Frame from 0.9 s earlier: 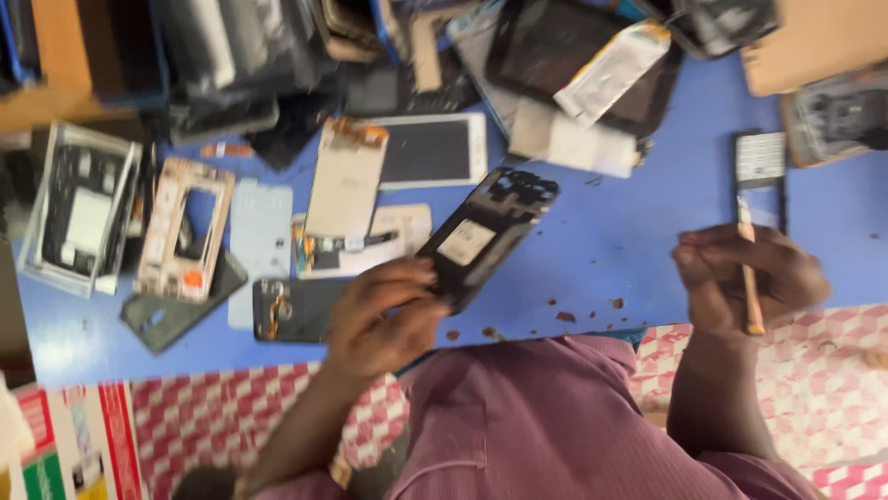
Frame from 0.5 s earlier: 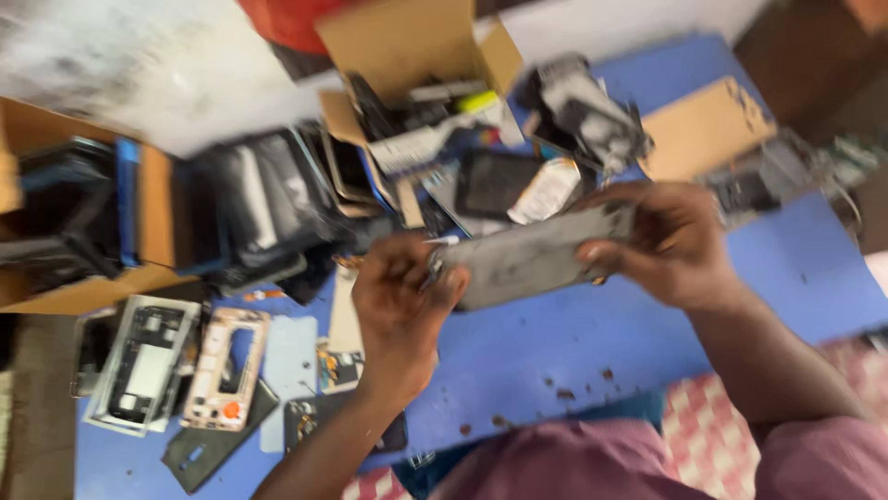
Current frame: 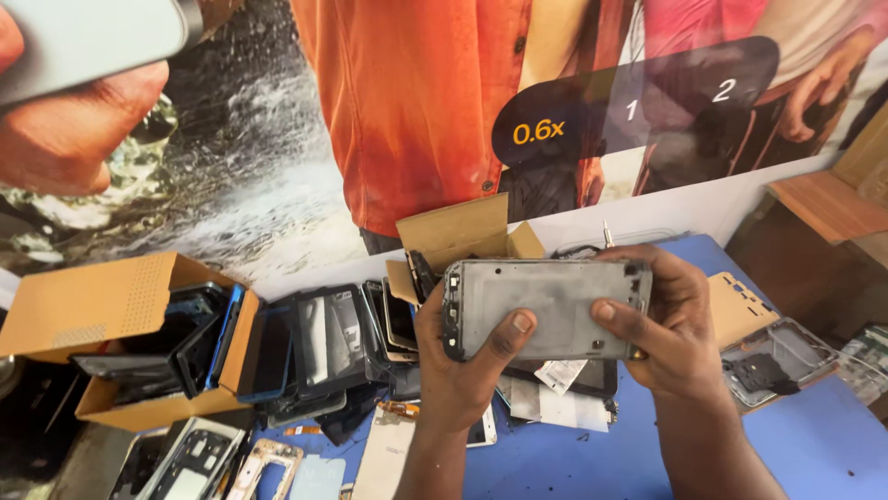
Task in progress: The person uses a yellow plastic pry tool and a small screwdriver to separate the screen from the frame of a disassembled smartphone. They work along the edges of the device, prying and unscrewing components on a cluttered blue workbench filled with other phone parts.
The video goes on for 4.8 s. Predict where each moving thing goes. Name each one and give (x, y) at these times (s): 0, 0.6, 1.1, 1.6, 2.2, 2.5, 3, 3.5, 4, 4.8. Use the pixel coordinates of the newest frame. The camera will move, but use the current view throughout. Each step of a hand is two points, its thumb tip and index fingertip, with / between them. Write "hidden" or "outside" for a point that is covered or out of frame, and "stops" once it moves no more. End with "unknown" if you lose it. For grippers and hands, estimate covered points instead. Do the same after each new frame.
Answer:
grey smartphone frame with black back: (547, 310) (543, 317) (504, 402) (522, 420) (538, 412) (548, 417) stops
small copper-coloured screwdriver: (619, 289) (620, 279) (627, 349) (631, 399) (636, 423) (657, 423) (607, 448) (550, 475) (548, 469) (566, 432)
left hand: (524, 314)/(511, 279) (526, 335)/(516, 292) (524, 434)/(517, 406) (504, 453)/(474, 437) (537, 463)/(503, 393) (551, 483)/(512, 407) (553, 487)/(516, 417) (547, 483)/(515, 414) (545, 484)/(513, 415) (553, 483)/(512, 421)
right hand: (601, 310)/(603, 268) (579, 304)/(582, 268) (562, 391)/(540, 386) (604, 404)/(586, 391) (635, 424)/(635, 404) (631, 417)/(634, 415) (595, 443)/(590, 425) (544, 457)/(541, 450) (541, 447)/(535, 439) (553, 426)/(549, 417)

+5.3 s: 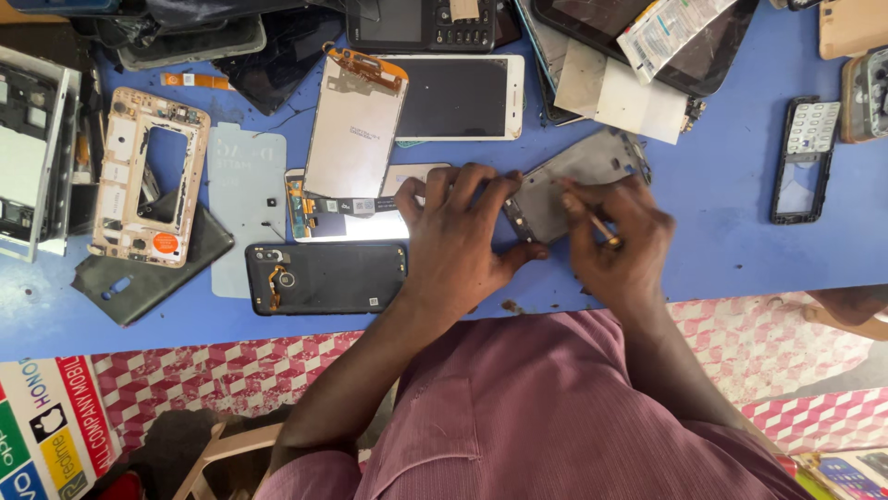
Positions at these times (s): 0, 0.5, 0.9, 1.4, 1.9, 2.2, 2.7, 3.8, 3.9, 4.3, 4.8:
small copper-coloured screwdriver: (590, 214) (585, 216) (581, 208) (580, 210) (586, 208) (605, 210) (564, 231) (577, 253) (583, 245) (589, 265) (609, 233)
right hand: (571, 192)/(573, 188) (572, 192)/(575, 188) (569, 199)/(570, 188) (565, 199)/(567, 194) (574, 193)/(578, 191) (583, 187)/(588, 194) (566, 218)/(562, 212) (554, 243)/(553, 226) (554, 240)/(554, 221) (561, 258)/(564, 241) (586, 246)/(585, 232)

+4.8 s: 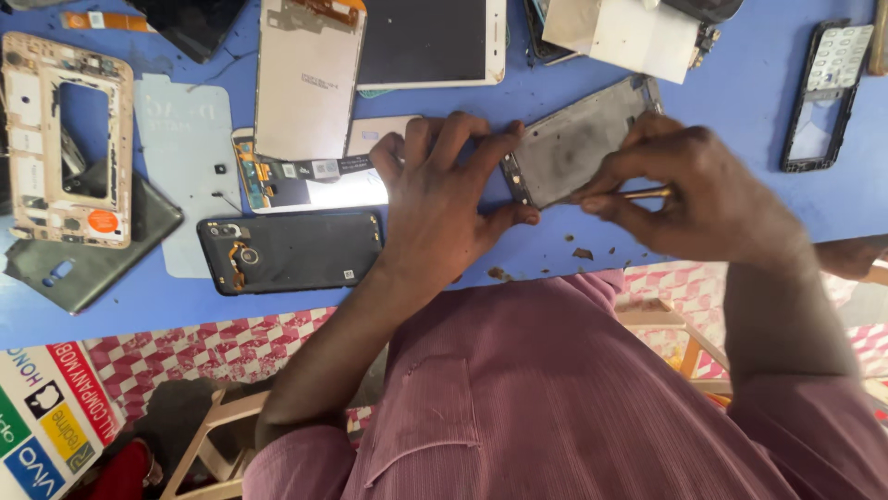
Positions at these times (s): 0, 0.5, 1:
small copper-coloured screwdriver: (619, 196) (716, 145) (685, 90)
right hand: (593, 212)/(592, 195) (691, 160)/(689, 141) (662, 85)/(663, 78)

